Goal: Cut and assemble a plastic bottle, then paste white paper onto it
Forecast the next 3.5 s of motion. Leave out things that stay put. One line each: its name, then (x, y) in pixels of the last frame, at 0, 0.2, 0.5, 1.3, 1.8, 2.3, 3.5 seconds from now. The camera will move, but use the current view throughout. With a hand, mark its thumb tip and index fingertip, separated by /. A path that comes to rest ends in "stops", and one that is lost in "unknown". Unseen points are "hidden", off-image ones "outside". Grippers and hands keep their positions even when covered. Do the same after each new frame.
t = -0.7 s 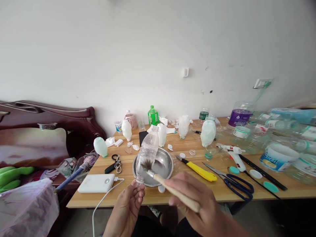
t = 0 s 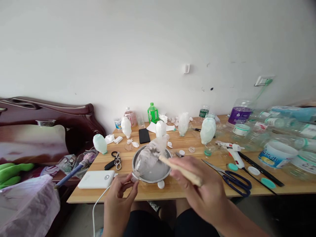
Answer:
clear plastic bottle: (150, 157) (145, 155) (149, 161) (153, 151) (156, 161) (152, 158) (152, 148)
wooden-handled paintbrush: (175, 167) (163, 187) (178, 152) (168, 191) (173, 172) (195, 161) (181, 180)
left hand: (137, 182)/(134, 177) (132, 185)/(137, 178) (129, 197)/(138, 184) (138, 175)/(137, 175) (140, 188)/(144, 180) (136, 178)/(135, 181) (148, 183)/(141, 181)
right hand: (176, 173)/(170, 161) (166, 192)/(157, 181) (177, 159)/(172, 150) (170, 199)/(159, 184) (176, 176)/(170, 167) (197, 167)/(192, 156) (189, 177)/(181, 176)

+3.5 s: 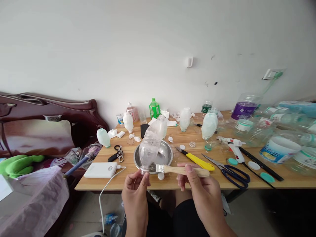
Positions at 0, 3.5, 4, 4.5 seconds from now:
clear plastic bottle: (152, 142) hidden (153, 165) (151, 165)
wooden-handled paintbrush: (178, 170) (205, 173) (182, 195) (175, 212)
right hand: (186, 168)/(179, 167) (211, 180)/(205, 171) (190, 206)/(177, 193) (183, 210)/(172, 199)

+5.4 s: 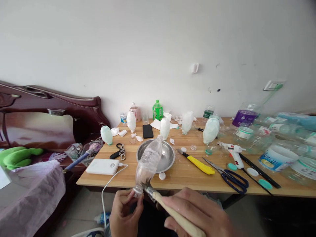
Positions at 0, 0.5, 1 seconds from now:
clear plastic bottle: (150, 163) (154, 163) (157, 163)
wooden-handled paintbrush: (176, 201) (172, 198) (166, 208)
left hand: (145, 199)/(137, 197) (146, 196)/(142, 194) (147, 194)/(143, 193)

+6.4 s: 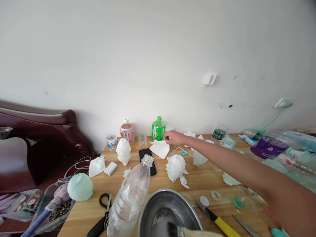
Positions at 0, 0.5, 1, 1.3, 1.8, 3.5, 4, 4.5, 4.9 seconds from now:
clear plastic bottle: hidden hidden (114, 200) (142, 198) outside outside outside hidden hidden
white paper sheet: (162, 146) (170, 130) (179, 157) outside hidden outside outside outside hidden
right hand: (162, 142)/(164, 141) (169, 117)/(171, 118) (182, 140)/(183, 140) outside outside outside outside (277, 234)/(253, 235) unknown

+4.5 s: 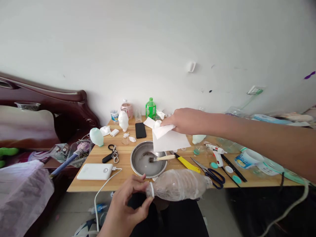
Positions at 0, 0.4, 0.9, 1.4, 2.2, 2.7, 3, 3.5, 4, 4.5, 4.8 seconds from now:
clear plastic bottle: (180, 185) (176, 182) (179, 174) (146, 179) (143, 175) (147, 178) (150, 178) (152, 177) (156, 137) (153, 137) (152, 138)
white paper sheet: (169, 138) (161, 155) (163, 167) (165, 181) (162, 172) (153, 163) (161, 162) (166, 159) (152, 142) stops
left hand: (150, 198)/(150, 188) (148, 194)/(147, 187) (147, 184)/(146, 179) (145, 184)/(144, 179) (142, 180)/(141, 175) (142, 185)/(145, 180) (145, 184)/(147, 178) (147, 182)/(149, 177) (139, 162)/(139, 166) (146, 164)/(144, 166) (143, 165)/(143, 164)
right hand: (175, 126)/(170, 131) (165, 147)/(168, 154) unknown

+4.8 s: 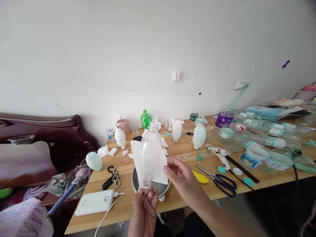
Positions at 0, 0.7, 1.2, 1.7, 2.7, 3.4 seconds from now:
clear plastic bottle: (150, 154) (146, 159) (160, 163) (160, 165) (161, 169) (155, 167)
white paper sheet: (149, 160) (143, 165) (156, 171) (156, 173) (157, 177) (151, 171)
left hand: (145, 188)/(143, 188) (144, 192)/(144, 191) (158, 194)/(158, 196) (157, 195)/(156, 195) (158, 199)/(158, 199) (154, 195)/(153, 197)
right hand: (163, 165)/(166, 172) (172, 162)/(164, 161) (163, 150)/(160, 156) (165, 150)/(157, 156) (171, 149)/(156, 152) (181, 149)/(164, 150)

